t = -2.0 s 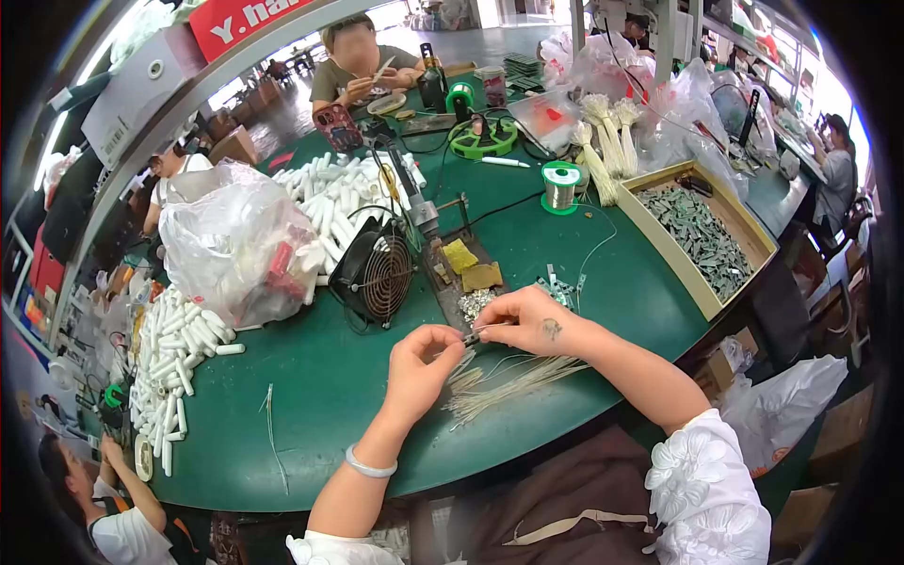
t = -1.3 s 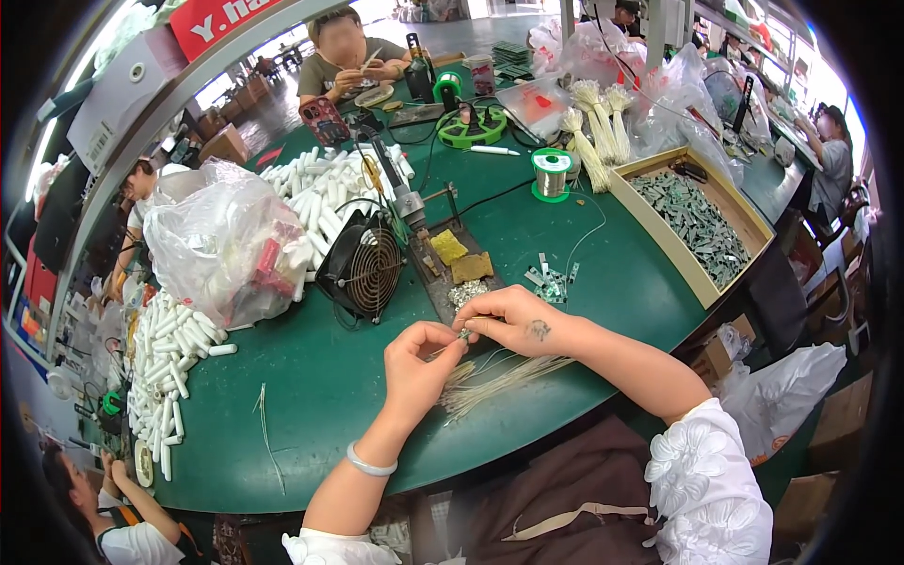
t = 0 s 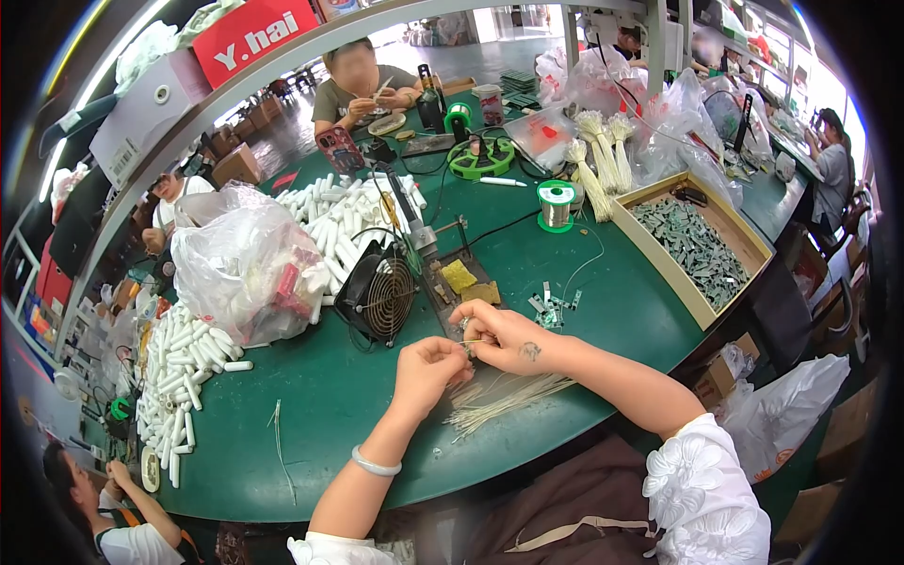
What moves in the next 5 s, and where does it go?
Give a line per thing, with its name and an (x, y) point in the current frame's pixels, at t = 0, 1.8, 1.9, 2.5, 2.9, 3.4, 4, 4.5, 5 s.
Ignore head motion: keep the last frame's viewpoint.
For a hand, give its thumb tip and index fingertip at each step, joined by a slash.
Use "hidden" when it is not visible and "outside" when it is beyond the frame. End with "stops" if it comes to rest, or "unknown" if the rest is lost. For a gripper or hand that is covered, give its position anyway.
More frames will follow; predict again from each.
small green circuit board: (468, 349) (447, 315) (445, 316) (442, 350) (425, 381) (406, 418) (464, 369) (463, 373) (450, 355)
long thin cream wire: hidden hidden hidden hidden (463, 387) (451, 379) (438, 395) (421, 413) (437, 380)
left hand: (463, 349)/(464, 354) (440, 324)/(443, 326) (439, 325)/(442, 327) (435, 356)/(435, 360) (452, 401)/(453, 399) (390, 420)/(391, 417) (450, 382)/(452, 381) (446, 378)/(447, 379) (446, 366)/(447, 362)
right hand: (474, 347)/(459, 321) (478, 321)/(484, 317) (478, 324)/(485, 321) (487, 395)/(488, 392) (478, 387)/(478, 377) (509, 347)/(511, 345) (481, 360)/(478, 352) (481, 363)/(471, 349) (479, 358)/(484, 353)

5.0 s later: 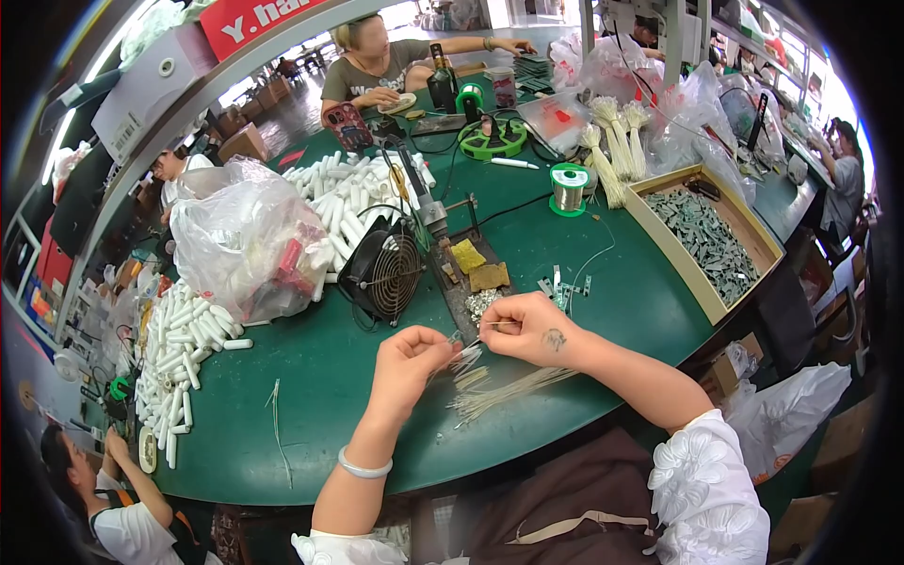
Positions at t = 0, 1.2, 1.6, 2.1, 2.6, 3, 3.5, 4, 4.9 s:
small green circuit board: (456, 338) (472, 345) (470, 344) (469, 345) (469, 339) (469, 322) (469, 303) stops
long thin cream wire: (442, 363) (465, 348) (465, 346) hidden hidden hidden hidden hidden hidden
left hand: (451, 348)/(453, 345) (461, 341)/(466, 343) (461, 340)/(465, 342) (461, 342)/(461, 343) (466, 340)/(464, 344) (464, 338)/(464, 340) (457, 310)/(459, 309) (459, 297)/(461, 299) (462, 304)/(463, 302)
right hand: (486, 341)/(492, 336) (483, 338)/(479, 330) (484, 340)/(479, 333) (483, 339)/(485, 328) (478, 339)/(481, 334) (476, 331)/(481, 330) (482, 304)/(492, 301) (481, 297)/(491, 293) (476, 295)/(484, 297)

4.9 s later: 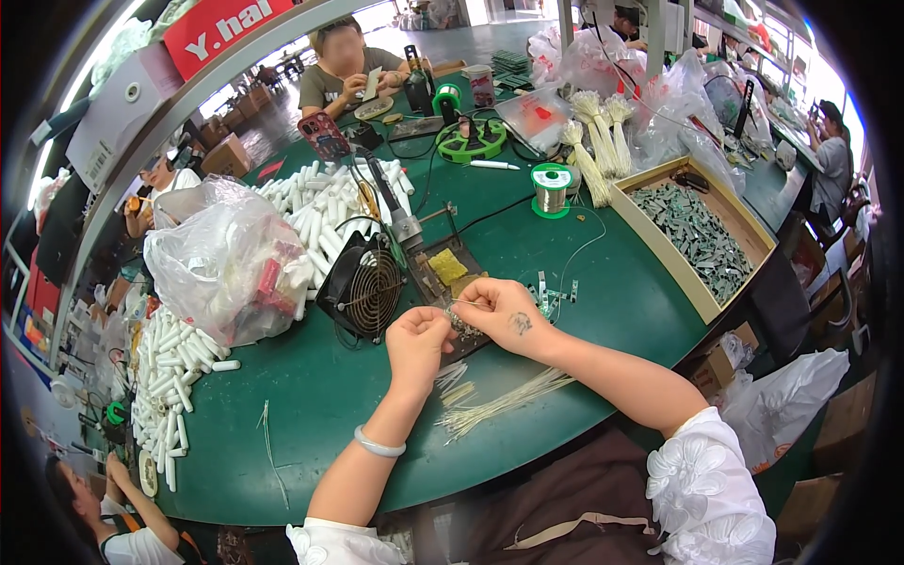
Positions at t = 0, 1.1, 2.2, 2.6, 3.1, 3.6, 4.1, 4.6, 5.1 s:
small green circuit board: (449, 311) (436, 306) (424, 340) (426, 339) (423, 345) (448, 360) (445, 355) (448, 349) (448, 318)
left hand: (445, 317)/(446, 314) (432, 312)/(436, 315) (420, 346)/(421, 347) (421, 346)/(420, 348) (419, 349)/(418, 350) (443, 366)/(442, 366) (441, 360)/(442, 361) (445, 354)/(445, 355) (437, 322)/(441, 325)
right hand: (458, 308)/(467, 308) (465, 309)/(472, 311) (468, 376)/(471, 370) (464, 378)/(468, 372) (465, 373)/(467, 365) (460, 363)/(462, 354) (455, 353)/(458, 350) (457, 348)/(458, 346) (464, 319)/(471, 316)

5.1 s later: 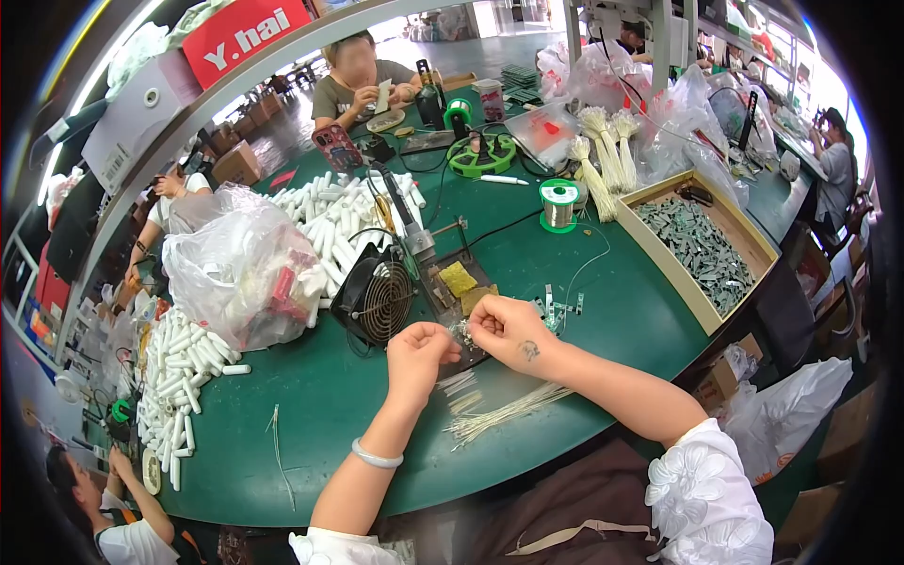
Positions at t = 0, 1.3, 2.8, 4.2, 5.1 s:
small green circuit board: (456, 328) (456, 321) (269, 419) (285, 420) (285, 420)
left hand: (446, 332)/(450, 334) (447, 322)/(450, 324) (270, 424)/(272, 428) (474, 405)/(471, 402) (460, 366)/(455, 366)
right hand: (472, 329)/(479, 326) (471, 319)/(478, 318) (548, 299)/(553, 295) (494, 349)/(489, 345) (477, 357)/(469, 354)

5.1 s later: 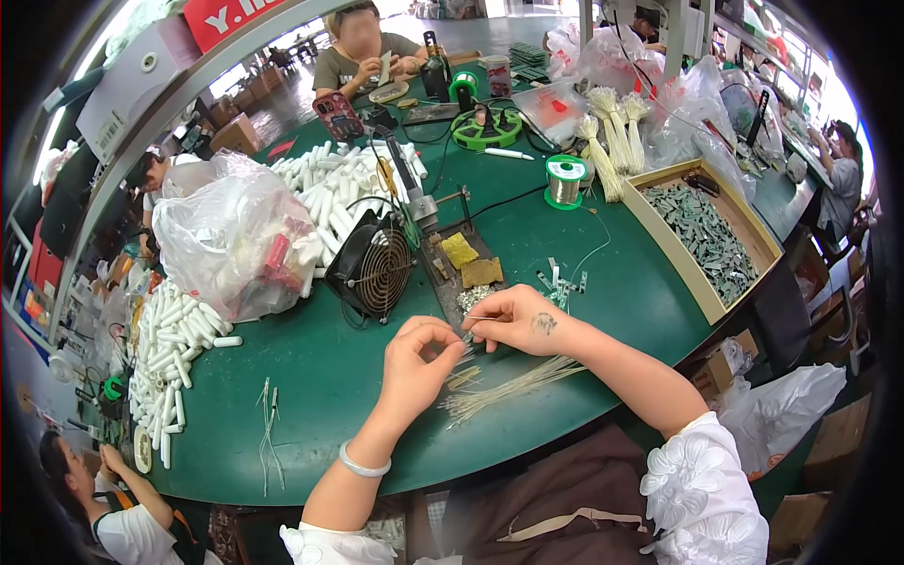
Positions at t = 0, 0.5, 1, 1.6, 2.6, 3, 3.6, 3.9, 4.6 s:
small green circuit board: (468, 336) (466, 339) (463, 330) (457, 292) (453, 292) (455, 286) (449, 291) (444, 298) (438, 354)
left hand: (458, 342)/(453, 342) (459, 346)/(454, 344) (456, 340)/(453, 339) (451, 301)/(449, 299) (442, 300)/(441, 297) (448, 297)/(446, 294) (440, 302)/(439, 300) (436, 307)/(432, 306) (432, 362)/(431, 360)
right hand: (476, 333)/(467, 330) (474, 332)/(464, 317) (471, 327)/(466, 309) (473, 299)/(482, 297) (471, 298)/(479, 296) (470, 294)/(476, 293) (471, 298)/(482, 300) (478, 348)/(485, 341) (482, 392)/(484, 385)

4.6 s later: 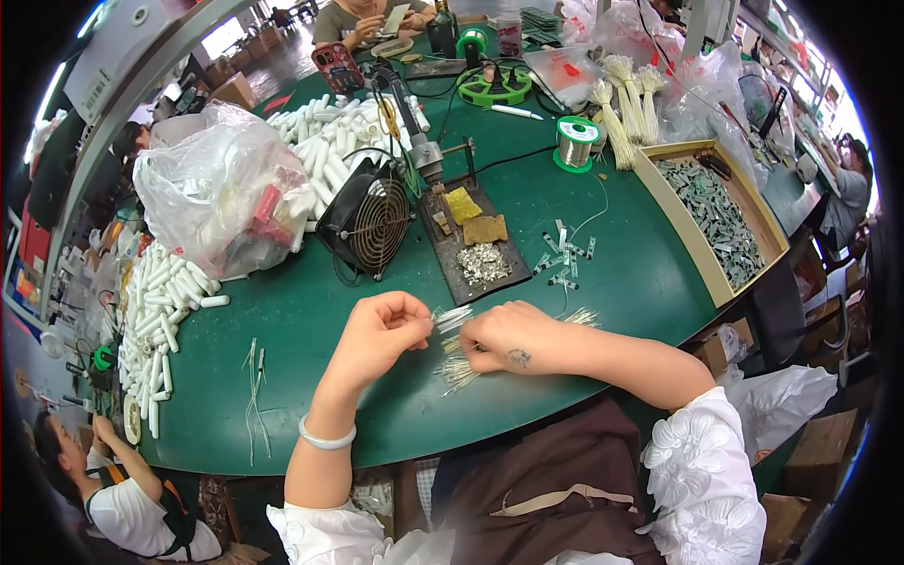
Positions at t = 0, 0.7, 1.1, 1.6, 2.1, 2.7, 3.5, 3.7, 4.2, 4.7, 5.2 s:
small green circuit board: (435, 315) (387, 367) (420, 342) (462, 309) (465, 308) (464, 313) (462, 309) (463, 309) (462, 309) (460, 281) (458, 255)
long thin cream wire: hidden (428, 346) (420, 368) (418, 348) (420, 354) (422, 363) (416, 377) (408, 397) (401, 412) (397, 396) (415, 355)
left hand: (428, 324)/(427, 322) (377, 379)/(373, 375) (363, 371)/(361, 366) (453, 314)/(452, 310) (462, 314)/(459, 312) (453, 310)/(455, 310) (453, 308)/(455, 311) (456, 314)/(457, 314) (459, 310)/(455, 311) (449, 290)/(447, 288) (451, 258)/(453, 257)
right hand: (479, 358)/(482, 350) (482, 330)/(482, 330) (488, 324)/(487, 324) (482, 307)/(484, 303) (477, 308)/(482, 303) (480, 305)/(474, 300) (478, 310)/(475, 302) (478, 314)/(478, 303) (475, 304)/(479, 296) (475, 271)/(482, 267) (472, 256)/(482, 256)

